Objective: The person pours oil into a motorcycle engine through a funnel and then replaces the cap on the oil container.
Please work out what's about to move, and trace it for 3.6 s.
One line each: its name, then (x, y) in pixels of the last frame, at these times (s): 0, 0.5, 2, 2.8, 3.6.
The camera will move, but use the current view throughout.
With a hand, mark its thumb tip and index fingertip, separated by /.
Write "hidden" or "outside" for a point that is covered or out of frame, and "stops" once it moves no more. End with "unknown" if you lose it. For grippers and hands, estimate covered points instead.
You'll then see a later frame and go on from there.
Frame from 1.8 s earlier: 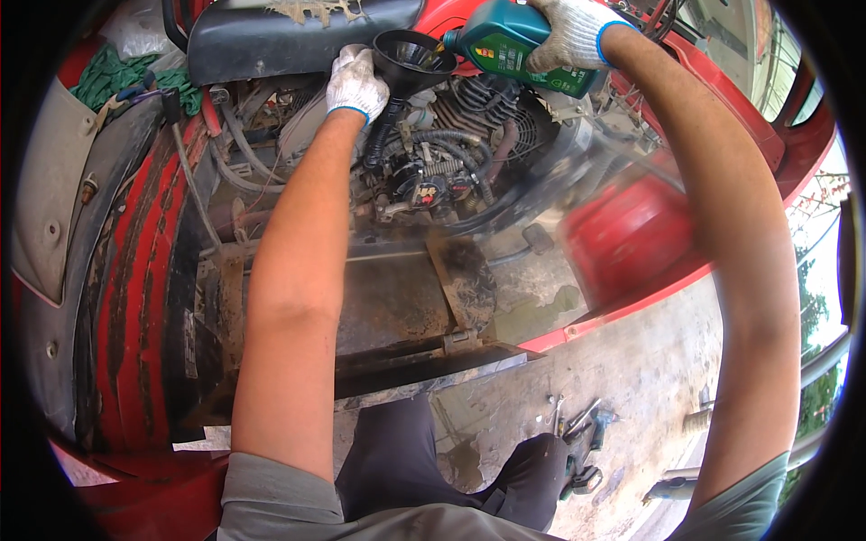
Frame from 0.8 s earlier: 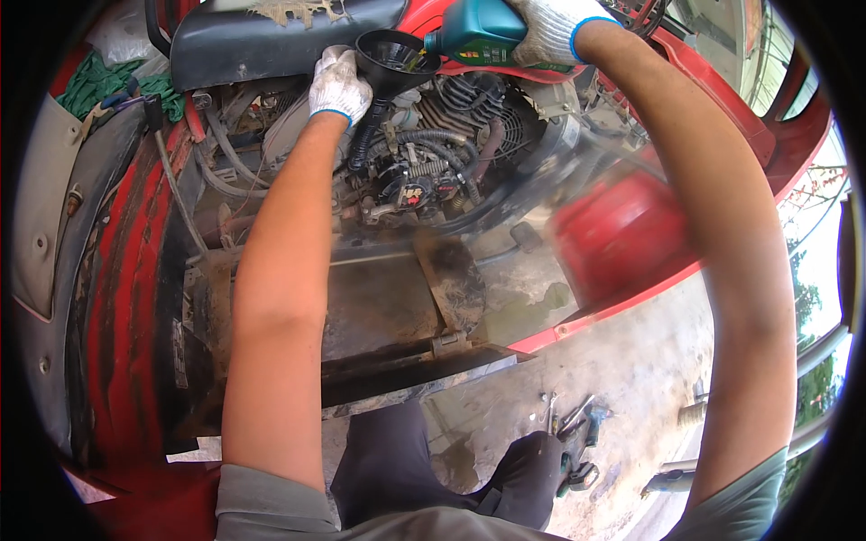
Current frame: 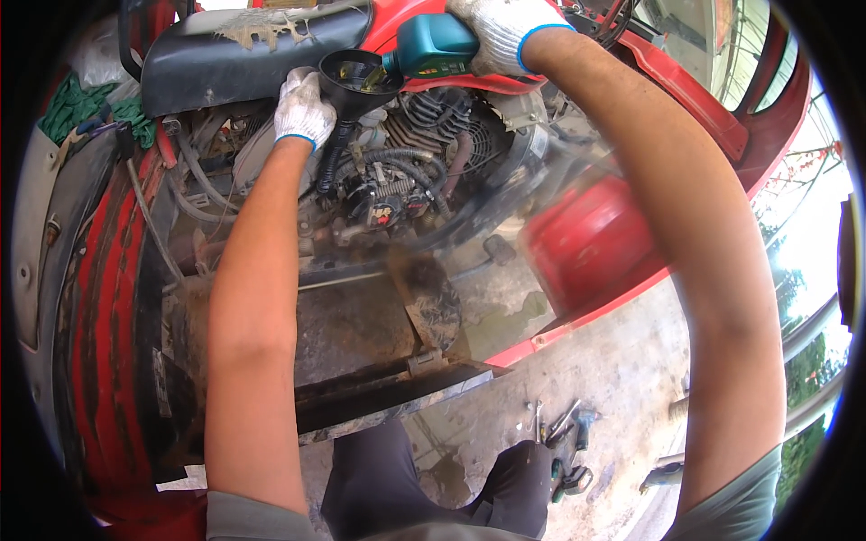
teal motor oil bottle: (444, 45) (423, 40) (418, 53) (364, 37) (347, 40)
right hand: (461, 8)/outside (455, 26)/(446, 18) (382, 42)/(364, 24) (436, 74)/(411, 26) (489, 334)/(495, 330)

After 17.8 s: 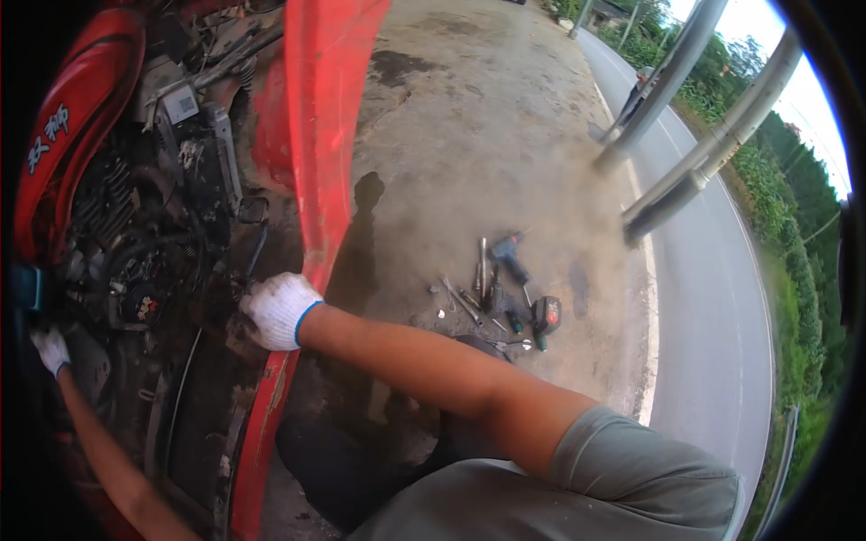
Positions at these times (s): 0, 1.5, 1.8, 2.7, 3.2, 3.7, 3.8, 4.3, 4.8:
teal motor oil bottle: hidden hidden (127, 230) (124, 203) (114, 209) (125, 221) (113, 240) (118, 265) (122, 283)
left hand: (74, 305)/(69, 303) (98, 345)/(91, 337) (103, 341)/(95, 332) (102, 349)/(91, 340) (96, 337)/(91, 340) (106, 334)/(94, 327) (101, 342)/(90, 336) (97, 345)/(79, 338) (93, 350)/(75, 346)
right hand: (254, 331)/(261, 314) (90, 358)/(32, 270) (80, 328)/(48, 250) (69, 302)/(33, 237) unknown

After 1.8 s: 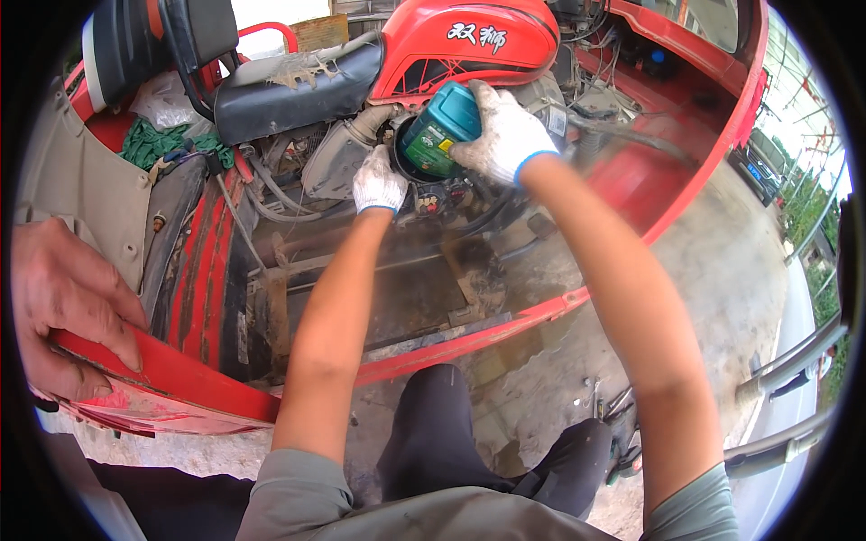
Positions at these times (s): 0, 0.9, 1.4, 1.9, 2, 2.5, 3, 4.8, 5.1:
teal motor oil bottle: (442, 131) (462, 115) (451, 110) (452, 126) (431, 124) (414, 141) (402, 154) (422, 175) (581, 301)
left hand: (388, 164)/(385, 152) (379, 167)/(373, 152) (385, 156)/(374, 151) (383, 164)/(375, 148) (369, 162)/(362, 148) (340, 159)/(330, 137) (334, 157)/(321, 135) (327, 151)/(314, 134) (319, 146)/(306, 130)
right hand: (459, 145)/(480, 80) (492, 128)/(494, 60) (487, 124)/(486, 57) (499, 148)/(501, 81) (488, 152)/(496, 81) (493, 190)/(532, 118) (480, 201)/(532, 150) (552, 248)/(573, 226) (631, 377)/(643, 338)

